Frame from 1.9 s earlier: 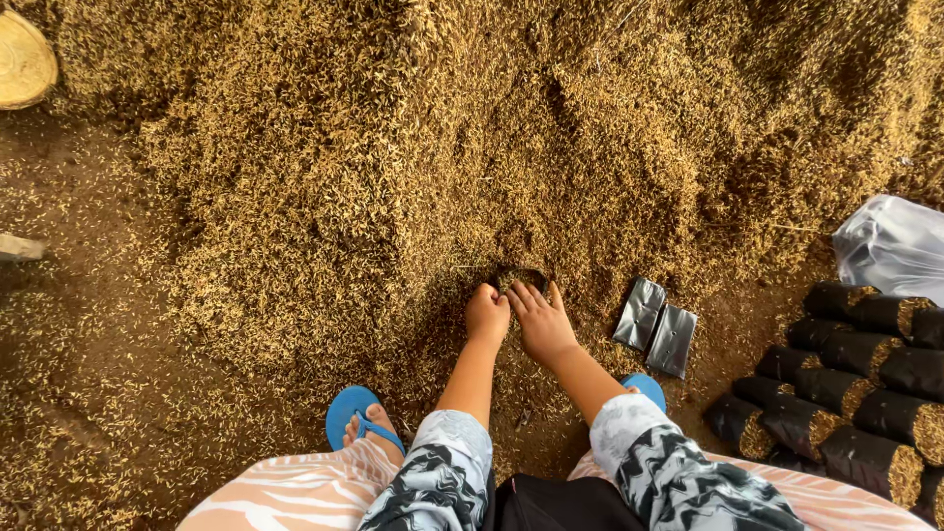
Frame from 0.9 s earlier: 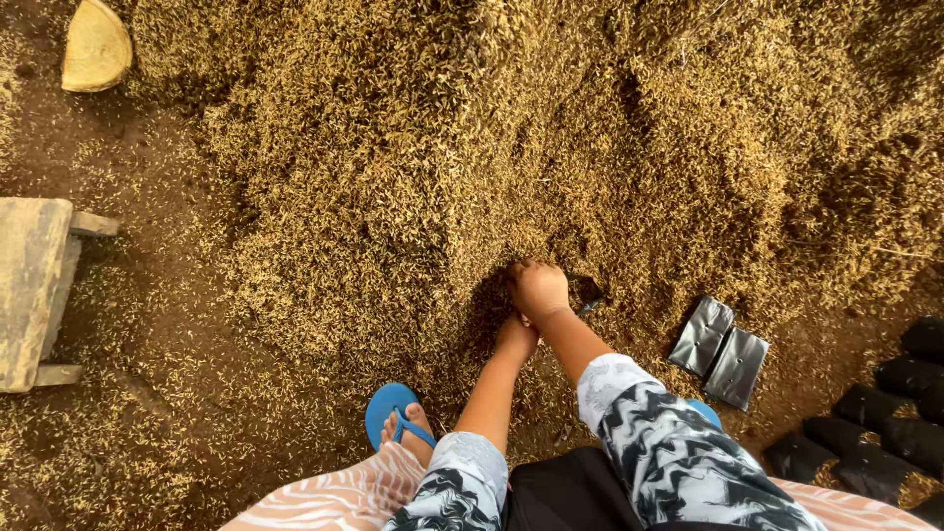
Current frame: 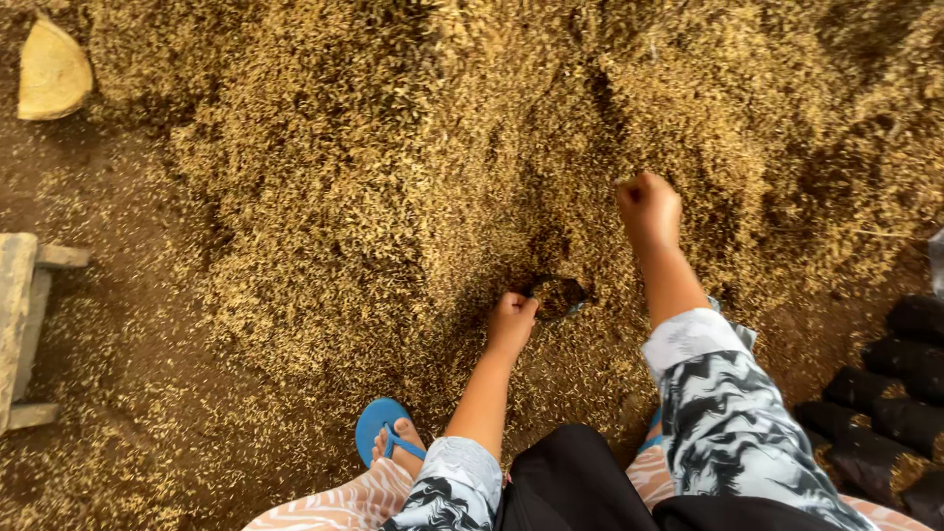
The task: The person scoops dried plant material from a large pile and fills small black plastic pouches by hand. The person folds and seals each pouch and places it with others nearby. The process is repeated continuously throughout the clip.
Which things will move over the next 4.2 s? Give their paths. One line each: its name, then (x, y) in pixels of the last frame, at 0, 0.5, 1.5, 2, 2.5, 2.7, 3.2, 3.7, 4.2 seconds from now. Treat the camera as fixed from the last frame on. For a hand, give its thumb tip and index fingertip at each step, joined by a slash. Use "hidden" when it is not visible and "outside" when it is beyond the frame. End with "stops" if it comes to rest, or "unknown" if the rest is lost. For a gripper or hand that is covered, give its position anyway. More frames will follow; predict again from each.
black plastic pouch filled with husks: (558, 298) (552, 296) (552, 297) (556, 306) (551, 297) (550, 295) (547, 294) (546, 305) (531, 294)
right hand: (622, 190)/(631, 193) (735, 242)/(763, 228) (578, 270)/(572, 261) (543, 336)/(542, 304) (600, 290)/(590, 278) (581, 307)/(607, 275) (594, 273)/(584, 272) (539, 326)/(542, 293) (541, 273)/(537, 259)

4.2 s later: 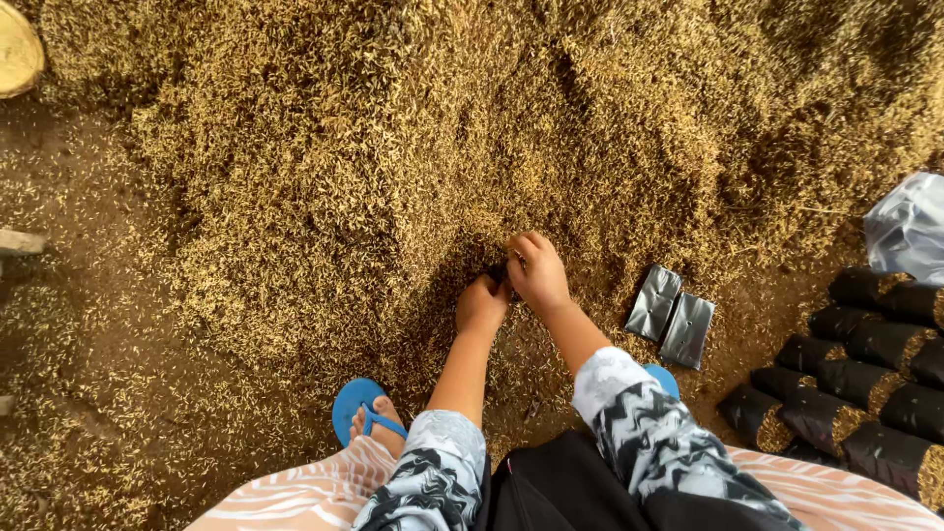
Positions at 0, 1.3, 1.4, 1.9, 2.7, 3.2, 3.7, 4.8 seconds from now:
black plastic pouch filled with husks: (503, 279) (519, 291) (521, 293) (521, 281) (526, 286) (518, 282) (517, 293) (514, 283)
left hand: (506, 285)/(499, 294) (500, 275)/(496, 276) (501, 276)/(497, 278) (517, 267)/(510, 262) (516, 290)/(500, 312) (501, 293)/(497, 312) (506, 281)/(492, 287) (499, 274)/(490, 266)
right hand: (512, 257)/(508, 242) (513, 320)/(516, 281) (514, 324)/(514, 284) (532, 268)/(535, 259) (545, 298)/(554, 283) (540, 281)/(532, 264) (532, 302)/(522, 274) (537, 274)/(530, 264)

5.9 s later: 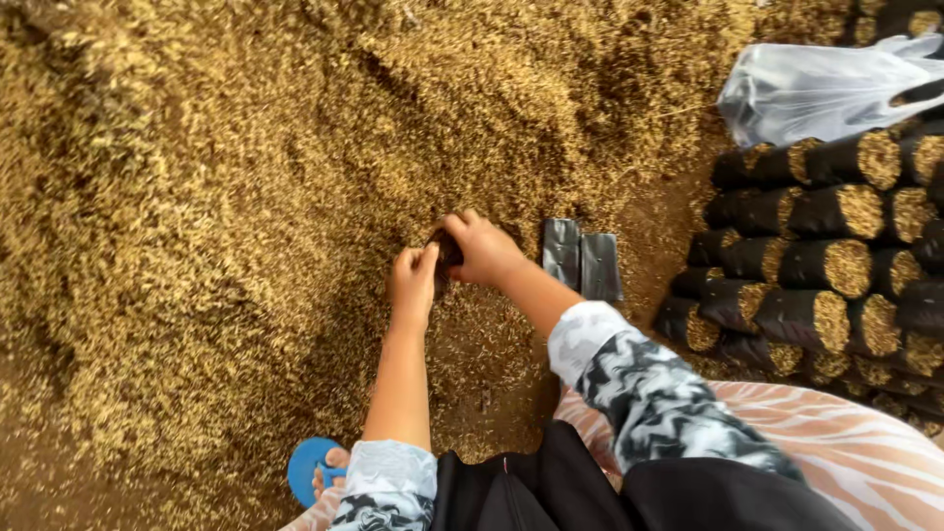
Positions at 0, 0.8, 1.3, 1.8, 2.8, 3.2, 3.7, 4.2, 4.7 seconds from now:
black plastic pouch filled with husks: (447, 249) (745, 169) (713, 193) (728, 198) (728, 198) (728, 198) (719, 191) (732, 170) (741, 162)
left hand: (435, 244)/(433, 264) (613, 234)/(610, 237) (615, 224)/(611, 225) (607, 223)/(603, 223) (591, 221)/(588, 221) (600, 230)/(598, 230) (612, 240)/(609, 240) stops
right hand: (448, 274)/(441, 220) (719, 205)/(733, 159) (679, 182)/(695, 166) (676, 143)/(689, 137) (699, 135)/(727, 130) (692, 212)/(722, 170) (706, 215)/(721, 182) (700, 199)/(740, 144) (693, 180)/(741, 154)

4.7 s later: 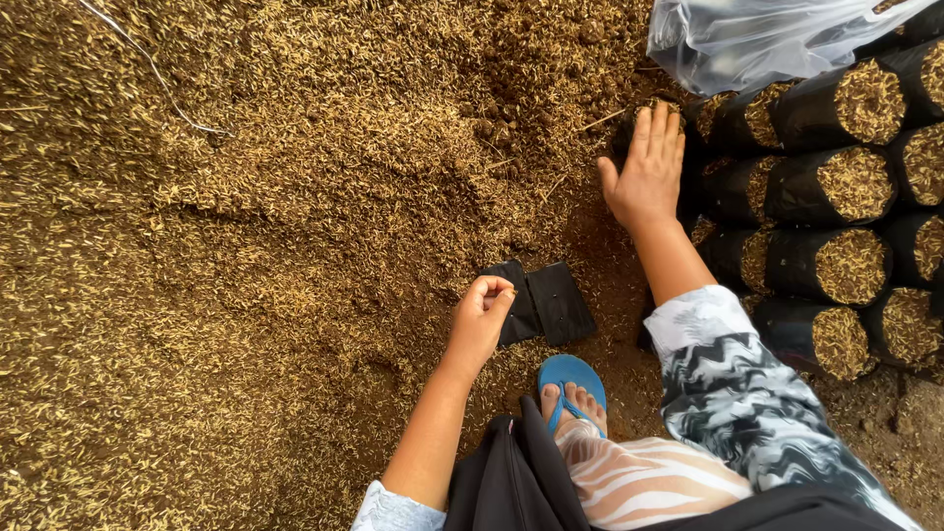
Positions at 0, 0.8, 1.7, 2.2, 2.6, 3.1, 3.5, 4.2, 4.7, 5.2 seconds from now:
bundle of flat black plastic pouches: (513, 302) (513, 302) (500, 304) (474, 307) (482, 300) (479, 293) (476, 289) (524, 291) (508, 325) (508, 325)
empty black plastic pouch: hidden hidden hidden hidden hidden hidden hidden (538, 225) (478, 298) (383, 430)
left hand: (509, 294)/(509, 291) (497, 307)/(496, 303) (477, 327)/(474, 323) (469, 295)/(453, 281) (470, 294)/(473, 273) (483, 292)/(477, 274) (487, 290)/(475, 276) (514, 296)/(499, 277) (464, 299)/(470, 290) (359, 414)/(364, 404)
right hand: (601, 160)/(650, 107) (607, 191)/(607, 162) (505, 293)/(509, 269) (483, 295)/(493, 265) (491, 292)/(493, 284) (485, 280)/(500, 275) (499, 276)/(505, 276) (553, 228)/(557, 224) (493, 289)/(487, 282) (376, 408)/(397, 398)

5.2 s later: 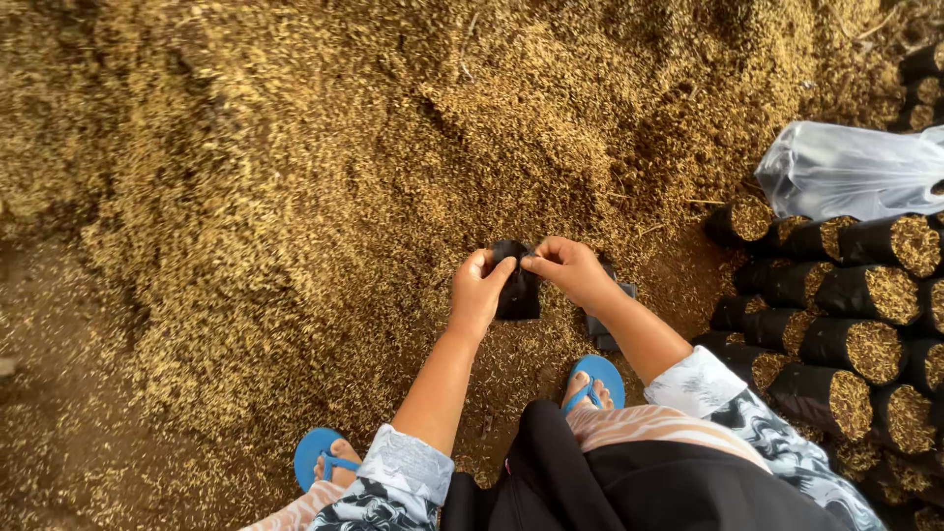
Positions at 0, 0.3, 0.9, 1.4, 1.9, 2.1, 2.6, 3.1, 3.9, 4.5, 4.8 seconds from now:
empty black plastic pouch: (515, 282) (479, 280) (429, 261) (442, 265) (446, 263) (438, 258) (420, 255) (424, 257) (439, 242) (452, 253) (449, 246)
left hand: (513, 255)/(512, 257) (459, 271)/(468, 276) (448, 271)/(444, 279) (458, 272)/(446, 267) (444, 265)/(444, 270) (442, 262)/(436, 270) (419, 254)/(419, 262) (422, 245)/(417, 244) (417, 256)/(413, 254) (435, 267)/(424, 259) (433, 263)/(418, 258)
right hand: (525, 259)/(534, 266) (480, 259)/(478, 247) (433, 255)/(444, 256) (445, 245)/(457, 251) (448, 243)/(456, 252) (454, 247)/(456, 253) (458, 254)/(459, 257) (445, 265)/(443, 256) (465, 245)/(470, 231) (477, 252)/(477, 237) (474, 251)/(472, 227)

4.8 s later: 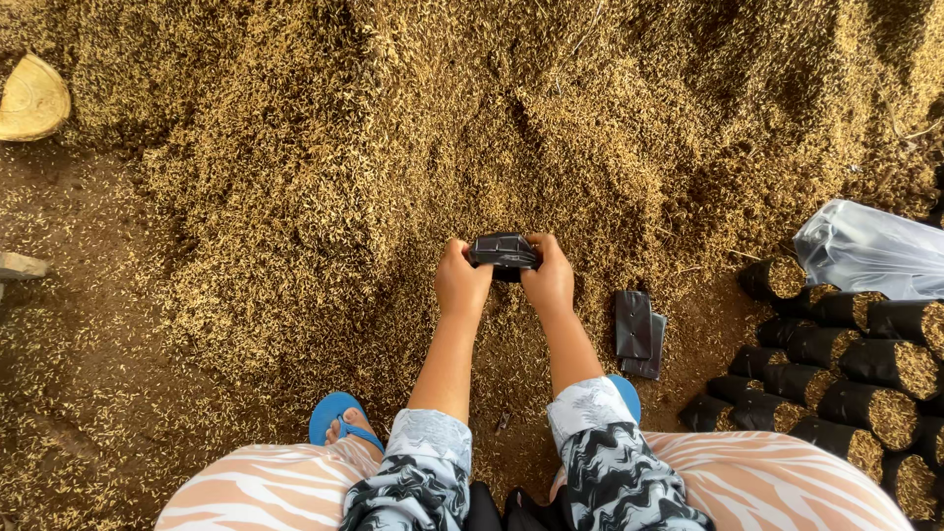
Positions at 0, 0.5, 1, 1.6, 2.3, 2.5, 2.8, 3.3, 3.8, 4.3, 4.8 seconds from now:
empty black plastic pouch: (504, 255) (537, 258) (516, 261) (511, 251) (525, 265) (524, 266) (525, 266) (527, 283) (521, 282) (528, 286) (484, 245)
left hand: (484, 268)/(471, 259) (509, 242)/(503, 251) (479, 258)/(483, 260) (479, 259)/(481, 261) (498, 255)/(498, 247) (496, 273)/(502, 266) (501, 240)/(495, 256) (510, 253)/(496, 271) (502, 263)/(499, 264) (517, 282)/(504, 268) (471, 243)/(468, 251)
right hand: (528, 266)/(532, 243) (550, 273)/(545, 258) (540, 269)/(533, 267) (533, 230)/(537, 243) (541, 236)/(529, 246) (540, 242)/(526, 253) (503, 290)/(508, 286) (504, 309)/(499, 284) (552, 264)/(533, 271) (557, 263)/(533, 265) (547, 241)/(522, 253)

